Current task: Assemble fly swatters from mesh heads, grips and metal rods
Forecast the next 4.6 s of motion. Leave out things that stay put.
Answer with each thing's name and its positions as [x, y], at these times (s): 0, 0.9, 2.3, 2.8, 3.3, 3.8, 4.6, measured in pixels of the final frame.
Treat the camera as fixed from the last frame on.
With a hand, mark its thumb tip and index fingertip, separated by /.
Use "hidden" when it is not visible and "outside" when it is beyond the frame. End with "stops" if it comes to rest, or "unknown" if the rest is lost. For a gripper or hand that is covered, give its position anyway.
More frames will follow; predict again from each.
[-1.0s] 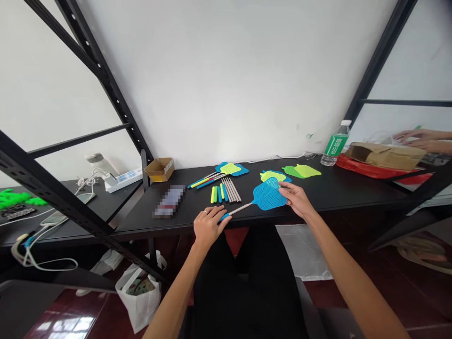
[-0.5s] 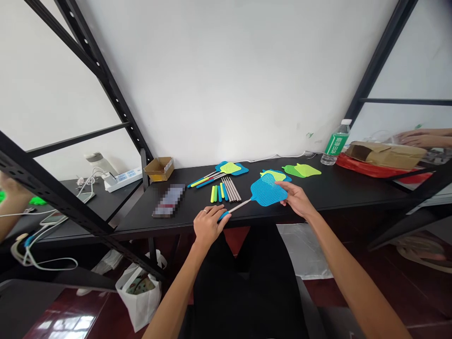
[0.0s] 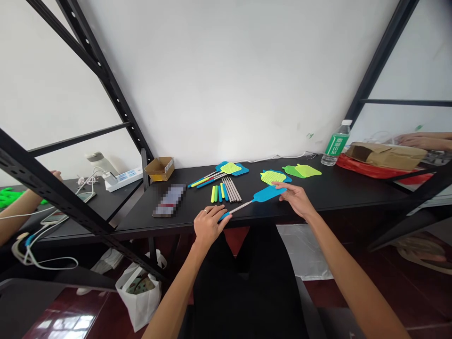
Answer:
blue fly swatter: [256, 198] [256, 199] [255, 200] [256, 202] [254, 198] [254, 199] [223, 170]
left hand: [228, 215]/[228, 211] [228, 215]/[228, 212] [229, 216]/[229, 213] [229, 217]/[229, 213] [228, 213]/[229, 212] [229, 214]/[228, 213] [208, 180]/[206, 180]
right hand: [280, 192]/[276, 189] [278, 190]/[276, 187] [277, 192]/[273, 188] [276, 193]/[279, 201] [282, 187]/[275, 178] [275, 192]/[269, 190] [273, 190]/[268, 186]

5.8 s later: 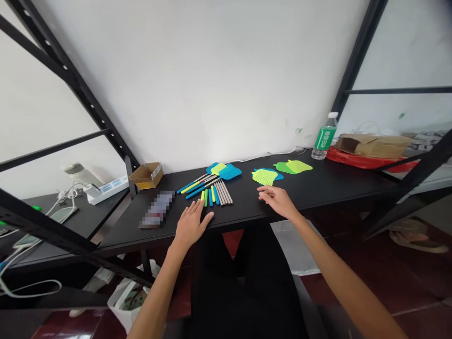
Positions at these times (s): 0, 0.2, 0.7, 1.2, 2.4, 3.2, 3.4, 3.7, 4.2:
neon yellow grip: [203, 197] [203, 197] [202, 200] [199, 209] [245, 212] stops
metal rod: [227, 192] [227, 192] [227, 192] [230, 191] [269, 187] stops
left hand: [212, 214]/[206, 201] [211, 215]/[206, 203] [207, 214]/[205, 207] [199, 221]/[203, 216] [239, 220]/[238, 211] [240, 221]/[241, 216] [239, 221]/[242, 216] [236, 220]/[240, 216] [233, 219]/[239, 214]
right hand: [262, 194]/[257, 192] [259, 197]/[255, 196] [240, 194]/[242, 196] [231, 193]/[236, 198] [267, 187]/[267, 191] stops

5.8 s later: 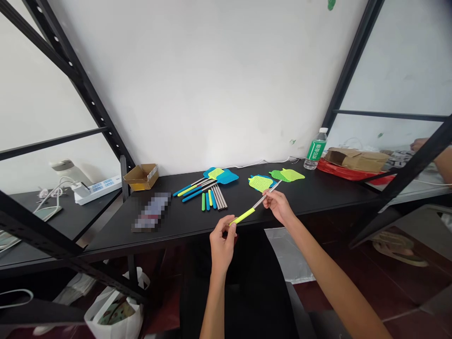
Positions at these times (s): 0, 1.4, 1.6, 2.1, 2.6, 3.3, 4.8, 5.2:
left hand: [235, 224]/[235, 217] [235, 225]/[236, 219] [235, 225]/[237, 219] [236, 224]/[237, 218] [240, 226]/[237, 218] [233, 223]/[236, 221] [234, 224]/[239, 230] [236, 224]/[238, 224]

